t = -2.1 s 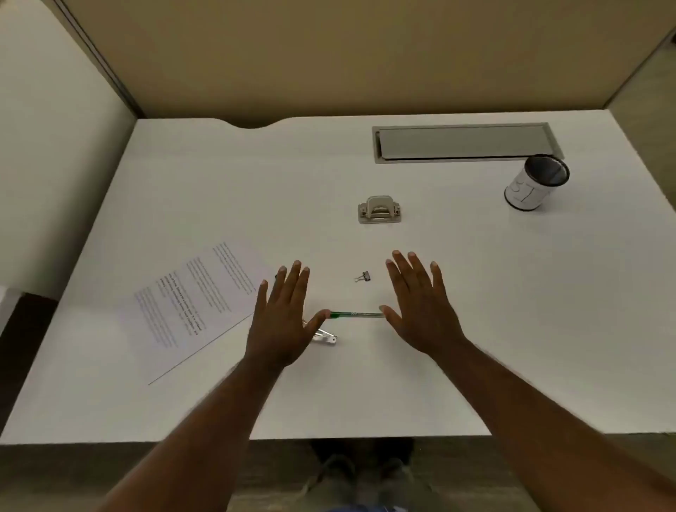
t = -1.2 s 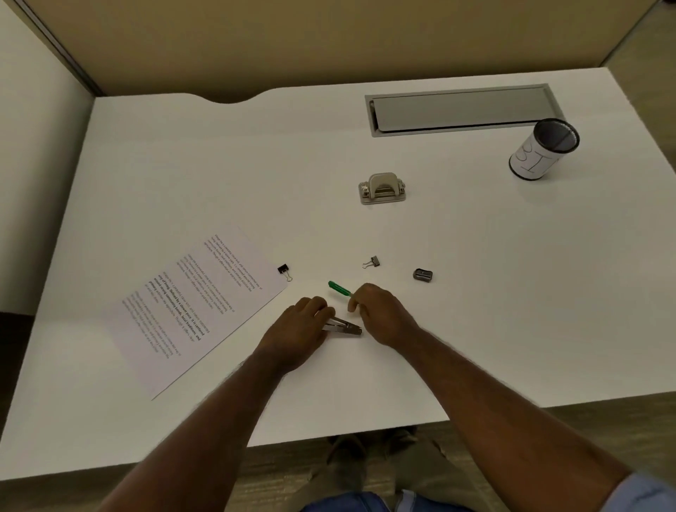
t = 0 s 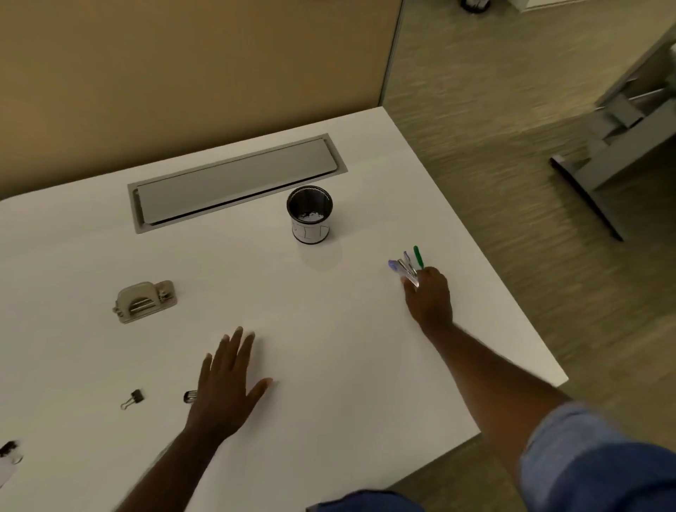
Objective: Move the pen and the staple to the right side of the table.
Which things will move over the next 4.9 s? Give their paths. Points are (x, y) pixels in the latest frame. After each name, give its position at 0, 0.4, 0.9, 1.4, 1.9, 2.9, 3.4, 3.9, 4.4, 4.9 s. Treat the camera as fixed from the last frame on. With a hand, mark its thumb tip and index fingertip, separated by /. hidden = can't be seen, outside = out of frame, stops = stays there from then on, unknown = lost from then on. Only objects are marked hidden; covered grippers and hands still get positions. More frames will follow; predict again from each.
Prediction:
green-capped pen: (420, 260) (424, 242) (430, 243) (436, 258) stops
silver stapler with blue tip: (406, 270) (411, 254) (421, 254) (425, 264) stops
black binder clip: (134, 398) (134, 398) (134, 398) (134, 398) (134, 398) (134, 398) (134, 398) (130, 409) (130, 425) (117, 420)
black binder clip: (10, 450) (10, 450) (10, 450) (10, 450) (10, 450) (8, 449) (5, 450) (2, 451) (3, 450) (69, 444)
left hand: (271, 373)/(243, 329) (265, 360)/(237, 321) (258, 369)/(230, 328) (243, 373)/(216, 332) (125, 447)/(97, 413) (10, 456)/outside (10, 455)/outside (1, 456)/outside outside (6, 432)/(7, 443)
right hand: (409, 282)/(416, 284) (413, 265)/(425, 255) (416, 258)/(429, 262) (408, 267)/(443, 240) (225, 397)/(230, 367) (168, 413)/(159, 408) (124, 412)/(139, 390) (119, 420)/(124, 412) (124, 438)/(127, 433) (99, 432)/(111, 424)

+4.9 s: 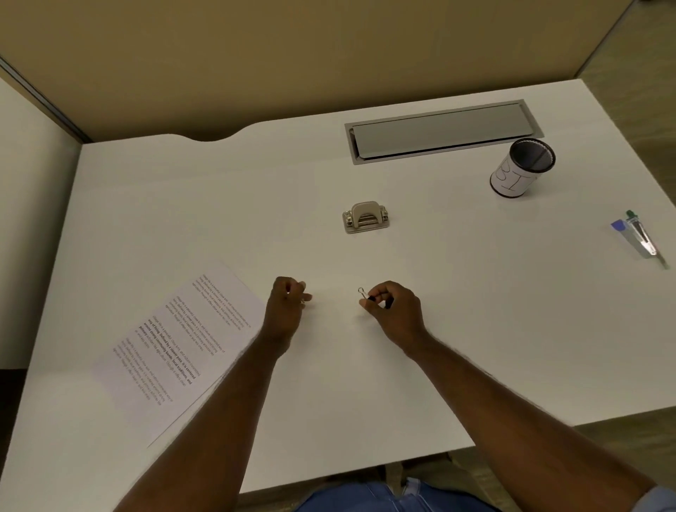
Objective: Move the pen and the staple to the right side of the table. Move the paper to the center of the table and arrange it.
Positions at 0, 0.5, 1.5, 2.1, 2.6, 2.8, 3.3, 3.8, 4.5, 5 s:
black binder clip: (369, 298) hidden hidden hidden (671, 245) (658, 239) stops
black binder clip: (324, 309) (383, 314) (529, 302) (642, 250) outside (664, 251) stops
printed paper sheets: (177, 346) (177, 346) (177, 346) (177, 346) (177, 346) (177, 346) (177, 346) (177, 346) (201, 339) (198, 338)
left hand: (298, 284)/(301, 291) (393, 295)/(403, 305) (554, 277)/(561, 283) outside (588, 251)/(552, 242) (562, 242)/(529, 236) (494, 267)/(470, 253) (328, 317)/(298, 284) (194, 365)/(117, 387) (195, 366)/(116, 387)
right hand: (362, 301)/(370, 298) (484, 306)/(489, 309) (666, 216)/(670, 213) (652, 234)/(639, 239) outside outside (663, 232)/(654, 231) (403, 296)/(397, 284) (223, 341)/(259, 307) (218, 346)/(253, 309)

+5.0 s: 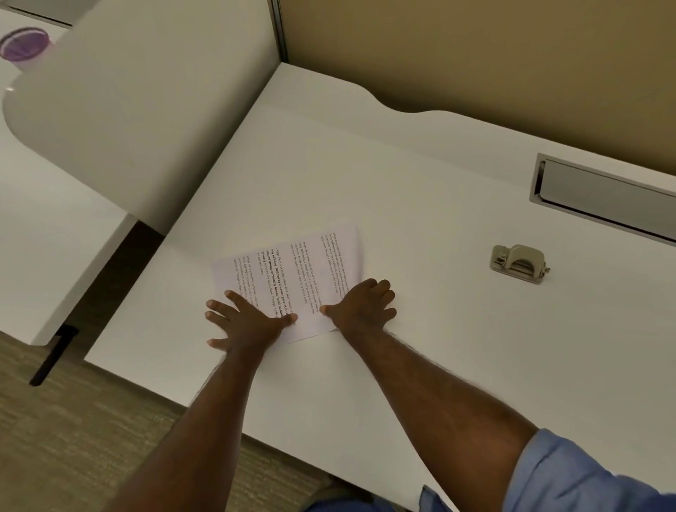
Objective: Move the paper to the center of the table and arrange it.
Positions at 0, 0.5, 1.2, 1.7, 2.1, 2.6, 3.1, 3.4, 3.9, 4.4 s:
printed paper sheets: (290, 283) (296, 282) (401, 314) (490, 327) (491, 324) (491, 325) (494, 318) (499, 317) (504, 314) (504, 312)
left hand: (295, 314)/(226, 294) (293, 314)/(224, 292) (342, 300)/(338, 320) (440, 303)/(438, 319) (443, 302)/(442, 316) (440, 304)/(437, 319) (442, 295)/(438, 311) (446, 292)/(439, 307) (448, 287)/(435, 304) (446, 286)/(437, 303)
right hand: (322, 308)/(367, 292) (363, 286)/(366, 294) (484, 352)/(477, 366) (595, 376)/(576, 383) (597, 371)/(579, 376) (595, 372)/(579, 381) (594, 364)/(579, 373) (599, 360)/(585, 371) (601, 354)/(582, 364) (599, 353)/(583, 363)

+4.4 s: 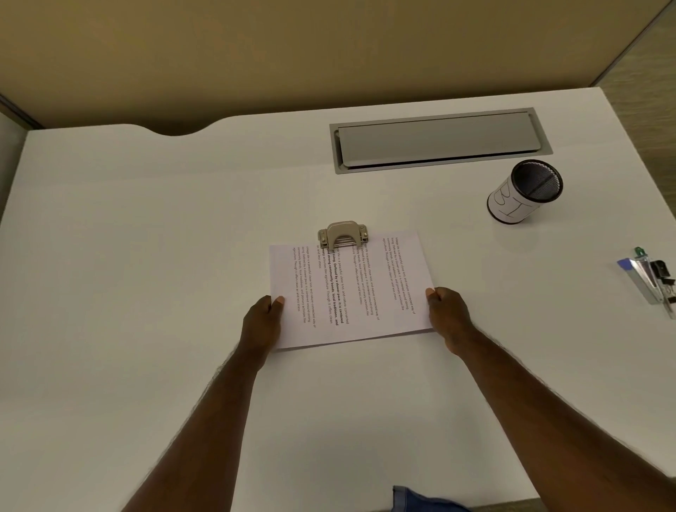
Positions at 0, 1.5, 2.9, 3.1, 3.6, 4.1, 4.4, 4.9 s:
printed paper sheets: (352, 288) (341, 289) (354, 286) (353, 286) (354, 290) (355, 287) (351, 289) (352, 314)
left hand: (278, 296)/(279, 315) (313, 323)/(284, 266) (310, 326)/(287, 270) (310, 327)/(286, 271) (309, 327)/(286, 271) (311, 326)/(284, 271) (302, 305)/(256, 273) (277, 335)/(259, 325)
right hand: (431, 289)/(425, 303) (305, 204)/(325, 186) (394, 250)/(409, 229) (380, 250)/(391, 228) (386, 252)/(403, 233) (416, 293)/(413, 295) (417, 300)/(414, 299) (422, 324)/(418, 322)

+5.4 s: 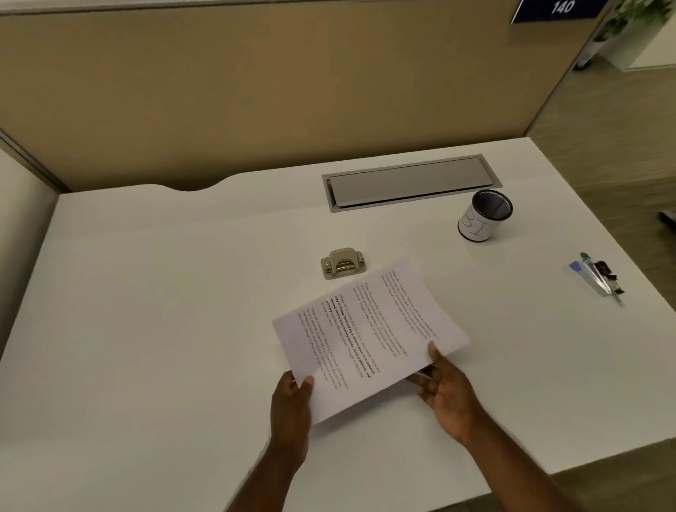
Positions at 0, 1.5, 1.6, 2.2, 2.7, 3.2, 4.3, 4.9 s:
printed paper sheets: (365, 337) (410, 310) (413, 310) (419, 311) (422, 313) (422, 308) (384, 337) (185, 420)
left hand: (308, 380)/(309, 369) (345, 312)/(346, 305) (345, 313)/(346, 304) (350, 319)/(360, 316) (356, 314)/(370, 313) (356, 313)/(369, 313) (333, 355)/(335, 378) (112, 439)/(104, 460)
right hand: (425, 349)/(413, 348) (466, 303)/(471, 315) (469, 302)/(474, 313) (477, 298)/(469, 291) (483, 296)/(476, 290) (484, 294)/(474, 288) (424, 304)/(425, 319) (228, 373)/(233, 387)

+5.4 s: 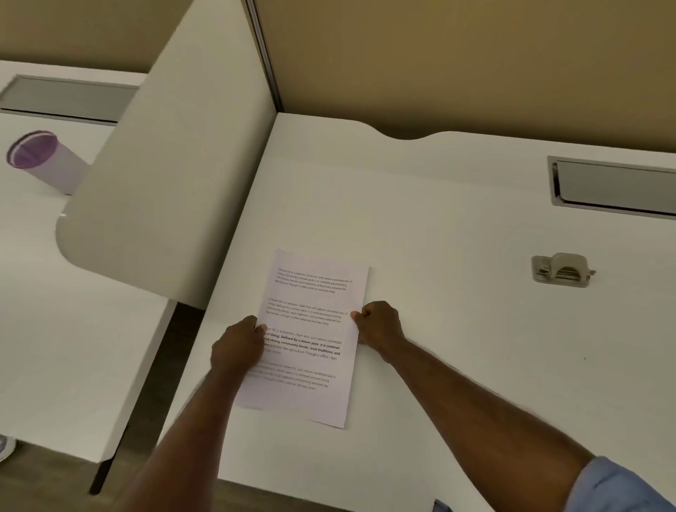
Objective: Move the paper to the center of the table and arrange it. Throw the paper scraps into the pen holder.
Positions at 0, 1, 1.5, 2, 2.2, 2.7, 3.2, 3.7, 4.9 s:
tiny paper scraps: hidden (589, 364) (589, 364) (589, 364) (589, 364) (593, 356) (635, 389) (620, 398) (643, 401)
left hand: (263, 324)/(254, 335) (543, 424)/(510, 370) (661, 465)/(580, 401) (636, 374)/(577, 317) (635, 416)/(603, 344) (609, 428)/(552, 360) (672, 454)/(608, 376) (616, 447)/(552, 379) (603, 434)/(575, 392)
right hand: (352, 314)/(365, 326) (649, 393)/(632, 382) outside outside outside (630, 381)/(605, 351) outside/(664, 374) (648, 409)/(624, 383) (665, 407)/(668, 402)

